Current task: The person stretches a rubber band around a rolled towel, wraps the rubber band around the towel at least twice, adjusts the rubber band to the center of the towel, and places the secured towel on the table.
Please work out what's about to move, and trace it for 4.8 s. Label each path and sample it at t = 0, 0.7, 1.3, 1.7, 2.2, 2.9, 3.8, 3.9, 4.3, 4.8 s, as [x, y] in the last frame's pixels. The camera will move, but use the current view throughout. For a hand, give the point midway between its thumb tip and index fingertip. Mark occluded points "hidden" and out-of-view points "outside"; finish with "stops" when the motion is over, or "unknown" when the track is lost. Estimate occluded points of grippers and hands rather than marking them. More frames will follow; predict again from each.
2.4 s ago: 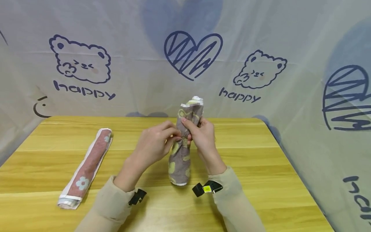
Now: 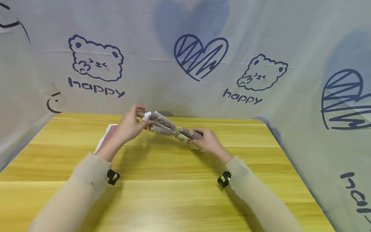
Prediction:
purple towel with yellow pattern: [173, 131] [167, 127] [169, 127] stops
pink and blue flower towel: [107, 137] [107, 137] [107, 137] [107, 137] [107, 137] [96, 161] [101, 161] [102, 162] [102, 162] [128, 158]
thin yellow rubber band: [176, 132] [170, 127] stops
thin yellow rubber band: [215, 137] [215, 137] [215, 137] [215, 137] [215, 137] [215, 137] [212, 139] [211, 140] [210, 143] [208, 135]
left hand: [149, 116] [142, 126] [144, 118] [135, 113] [110, 124] [109, 133] [117, 135] [118, 135] [119, 127] [140, 115]
right hand: [188, 135] [184, 125] [187, 120] [199, 117] [206, 131] [209, 138] [209, 141] [209, 141] [210, 138] [206, 131]

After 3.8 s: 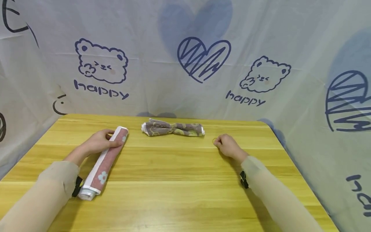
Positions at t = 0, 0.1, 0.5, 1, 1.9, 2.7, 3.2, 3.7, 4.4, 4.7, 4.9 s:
pink and blue flower towel: [107, 161] [107, 162] [109, 157] [134, 147] [168, 142] [183, 135] [185, 138] [180, 146] [167, 144] [170, 148] [175, 152]
thin yellow rubber band: [215, 140] [214, 141] [212, 145] [211, 136] [197, 131] [198, 129] [195, 134] [189, 134] [180, 136] [183, 133] [186, 129]
left hand: [121, 136] [122, 136] [123, 128] [144, 116] [178, 120] [190, 132] [192, 136] [190, 132] [173, 120] [175, 122] [179, 124]
right hand: [212, 142] [212, 142] [213, 140] [209, 133] [199, 124] [193, 127] [190, 133] [187, 137] [182, 149] [182, 145] [184, 138]

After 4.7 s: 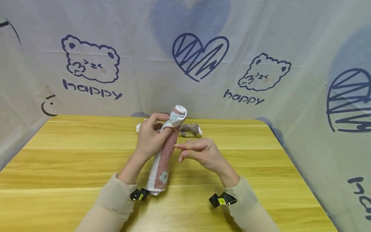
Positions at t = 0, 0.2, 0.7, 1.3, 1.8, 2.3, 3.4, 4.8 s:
pink and blue flower towel: [166, 151] [171, 155] [172, 154] [172, 151] [171, 147] [178, 140] [157, 147] [172, 149]
thin yellow rubber band: [179, 137] [182, 133] [185, 133] [190, 133] [188, 134] [190, 130] [200, 143] [182, 134]
left hand: [171, 123] [175, 126] [176, 124] [172, 120] [173, 122] [184, 131] [191, 151] [177, 125]
right hand: [178, 149] [179, 142] [184, 135] [191, 127] [186, 132] [190, 129] [192, 137] [180, 149]

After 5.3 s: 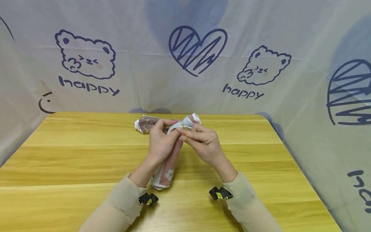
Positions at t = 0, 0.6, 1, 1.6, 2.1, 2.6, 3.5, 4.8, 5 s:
pink and blue flower towel: [174, 151] [179, 154] [183, 156] [174, 159] [176, 156] [188, 151] [181, 153] stops
thin yellow rubber band: [184, 126] [191, 128] [194, 125] [188, 126] [182, 127] [189, 124] hidden [185, 124] [186, 125]
left hand: [179, 126] [181, 126] [186, 128] [187, 130] [179, 123] [183, 120] [190, 127] [183, 123] [184, 124]
right hand: [180, 134] [187, 125] [193, 119] [185, 128] [179, 136] [203, 111] [198, 120] stops

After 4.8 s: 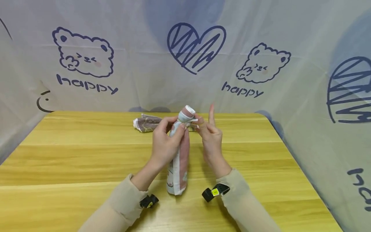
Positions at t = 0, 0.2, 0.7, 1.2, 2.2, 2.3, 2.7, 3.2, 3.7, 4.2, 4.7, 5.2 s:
pink and blue flower towel: [181, 151] [182, 151] [180, 138] [178, 139] [177, 140] [177, 140] [172, 141] [175, 155] [177, 155] [182, 166] [181, 175] [189, 178]
thin yellow rubber band: [183, 122] [185, 123] hidden hidden hidden hidden [185, 134] [183, 128] [183, 128] [186, 135] [183, 142] [187, 145]
left hand: [181, 121] [183, 123] [187, 129] [185, 137] [185, 138] [185, 138] [186, 133] [183, 125] [185, 124] [183, 125] [182, 131] [184, 133]
right hand: [195, 117] [197, 115] [195, 117] [191, 130] [190, 132] [189, 132] [190, 128] [191, 121] [190, 119] [189, 122] [185, 127] [186, 127]

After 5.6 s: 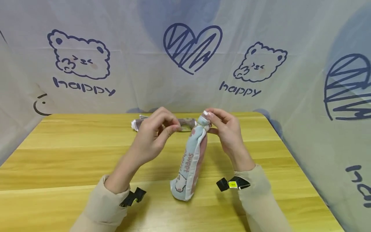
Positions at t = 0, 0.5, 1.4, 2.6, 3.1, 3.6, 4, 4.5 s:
pink and blue flower towel: [194, 157] [179, 165] [172, 163] [158, 171] [167, 174] [175, 170] [174, 166] [165, 169]
thin yellow rubber band: [201, 126] [184, 133] [178, 133] [173, 145] [174, 144] [175, 142] [172, 142] hidden
left hand: [180, 128] [181, 125] [174, 122] [180, 127] [179, 127] [174, 127] stops
right hand: [203, 115] [189, 120] [188, 122] [181, 135] [183, 136] [182, 129] [180, 129] [179, 133]

